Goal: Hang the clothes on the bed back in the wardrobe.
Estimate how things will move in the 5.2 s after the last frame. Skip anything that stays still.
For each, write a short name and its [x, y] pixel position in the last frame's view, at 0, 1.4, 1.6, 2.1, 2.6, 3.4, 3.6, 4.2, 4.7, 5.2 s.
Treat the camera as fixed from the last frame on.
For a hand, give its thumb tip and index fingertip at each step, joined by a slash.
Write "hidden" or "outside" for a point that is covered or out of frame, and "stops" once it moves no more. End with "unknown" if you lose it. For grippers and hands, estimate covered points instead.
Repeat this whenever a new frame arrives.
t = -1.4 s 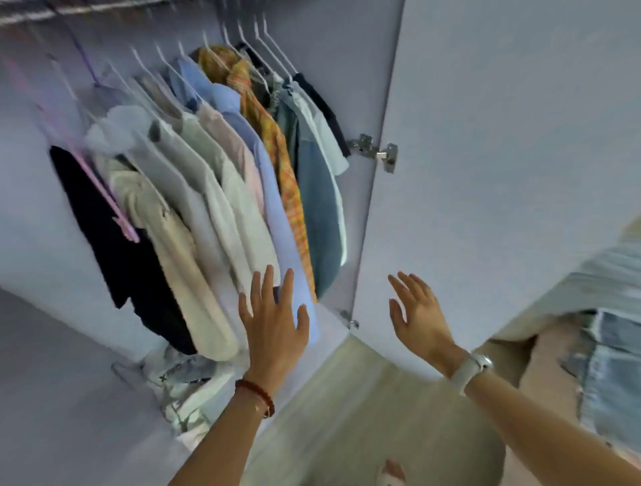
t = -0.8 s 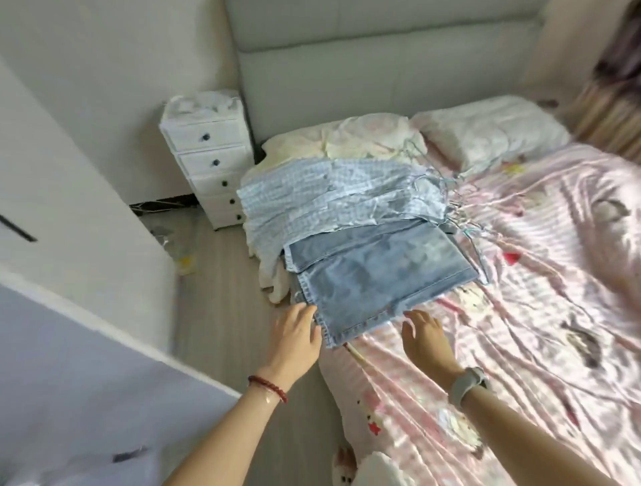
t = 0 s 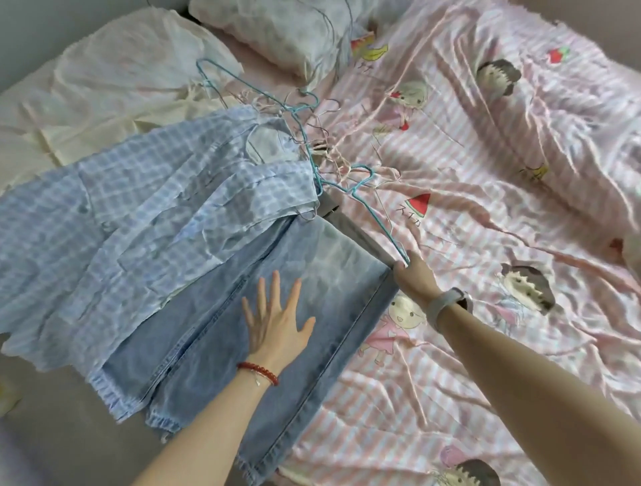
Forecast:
blue jeans on a teal hanger: [262, 319] [272, 336] [278, 342] [398, 399] [389, 457] outside outside hidden hidden hidden
left hand: [312, 312]/[295, 273] [331, 370]/[327, 337] [349, 393]/[343, 359] [500, 391]/[500, 333] unknown
right hand: [401, 262]/[401, 258] [427, 346]/[425, 354] [456, 374]/[452, 380] outside unknown

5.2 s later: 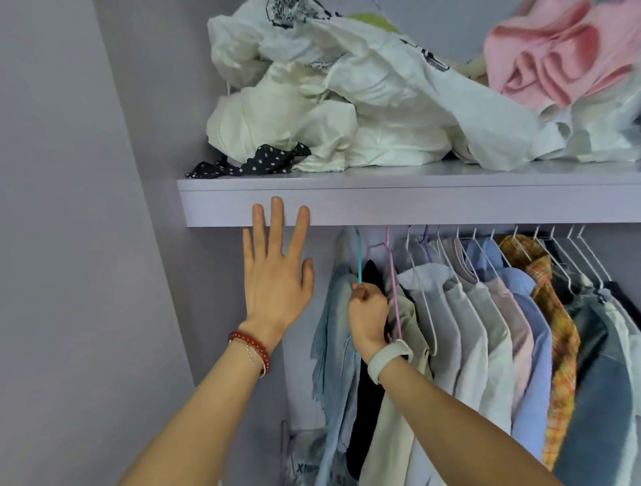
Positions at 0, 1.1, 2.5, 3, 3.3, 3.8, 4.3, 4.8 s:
blue jeans on a teal hanger: [338, 366] [382, 396] hidden hidden hidden hidden hidden hidden
left hand: [305, 258]/[299, 207] outside/[597, 474] unknown
right hand: [362, 290]/[351, 290] outside unknown

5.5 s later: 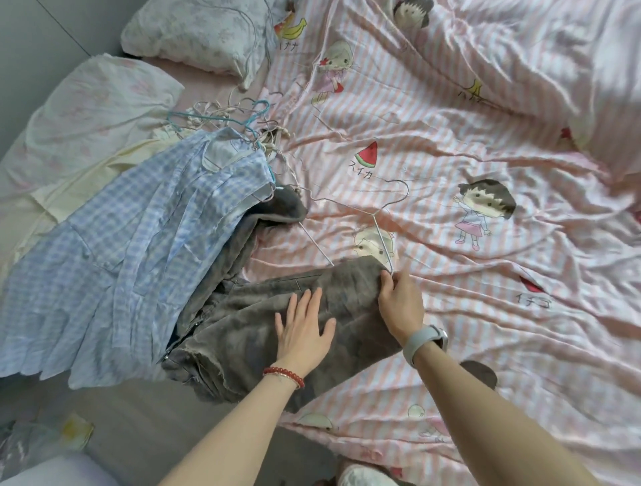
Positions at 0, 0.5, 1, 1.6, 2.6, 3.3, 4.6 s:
camouflage trousers on a white hanger: [280, 321] [286, 346] [388, 355] [379, 340] [375, 329] [414, 359] hidden
left hand: [330, 314]/[316, 284] [345, 335]/[321, 303] [498, 358]/[474, 326] [386, 209]/[373, 194] [378, 179]/[367, 178] [359, 289]/[358, 274] unknown
right hand: [385, 270]/[387, 287] [406, 289]/[404, 304] [556, 332]/[560, 345] [536, 315]/[543, 324] [523, 296]/[527, 308] [570, 296]/[557, 303] unknown

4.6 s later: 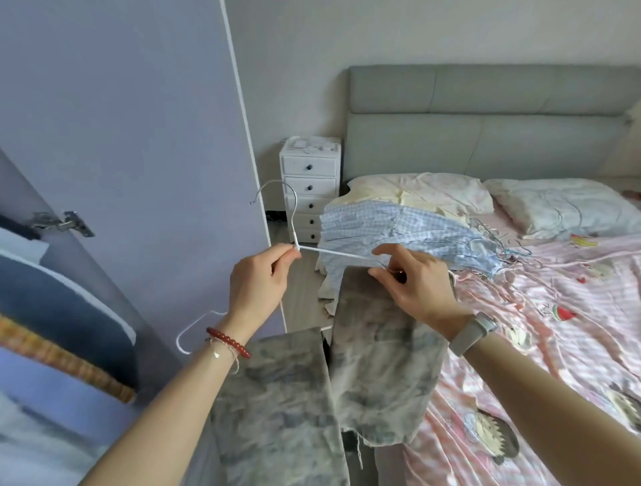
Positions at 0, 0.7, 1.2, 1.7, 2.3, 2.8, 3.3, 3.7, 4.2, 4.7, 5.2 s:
camouflage trousers on a white hanger: [330, 386] [194, 399] [94, 475] outside outside outside outside stops
blue gingham dress on a hanger: [406, 230] [406, 230] [406, 230] [406, 230] [406, 230] [406, 230] [406, 230] [406, 230] [406, 230] [406, 230] [392, 248]
left hand: [291, 249]/[299, 252] [38, 319]/[63, 320] outside unknown
right hand: [372, 263]/[377, 252] [197, 319]/[206, 333] outside unknown

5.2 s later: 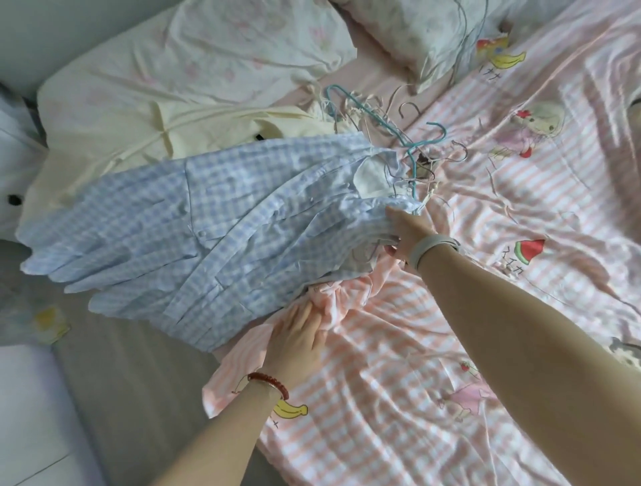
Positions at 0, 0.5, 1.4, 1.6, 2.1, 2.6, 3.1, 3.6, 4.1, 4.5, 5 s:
blue gingham dress on a hanger: [235, 225] [256, 244] outside outside outside hidden hidden hidden hidden hidden hidden
left hand: [321, 325]/[321, 301] [298, 268]/[295, 240] unknown
right hand: [383, 207]/[385, 217] [433, 228]/[419, 240] outside outside unknown

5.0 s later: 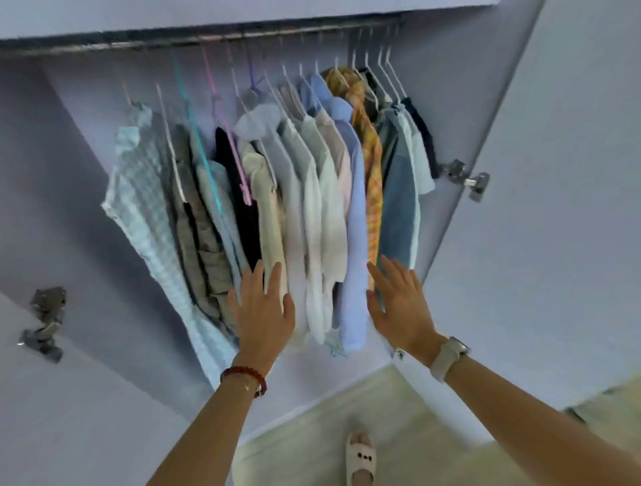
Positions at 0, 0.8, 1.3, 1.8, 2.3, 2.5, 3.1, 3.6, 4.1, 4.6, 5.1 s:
cream dress with black bows on a hanger: outside outside outside outside outside outside outside outside outside [304, 414] [209, 339]
left hand: [286, 292]/[275, 262] outside outside outside outside outside outside outside [514, 388]/[488, 395] [181, 356]/[177, 342] outside
right hand: [370, 292]/[370, 265] outside outside outside outside outside outside outside outside [330, 389]/[328, 404] [137, 231]/[135, 244]

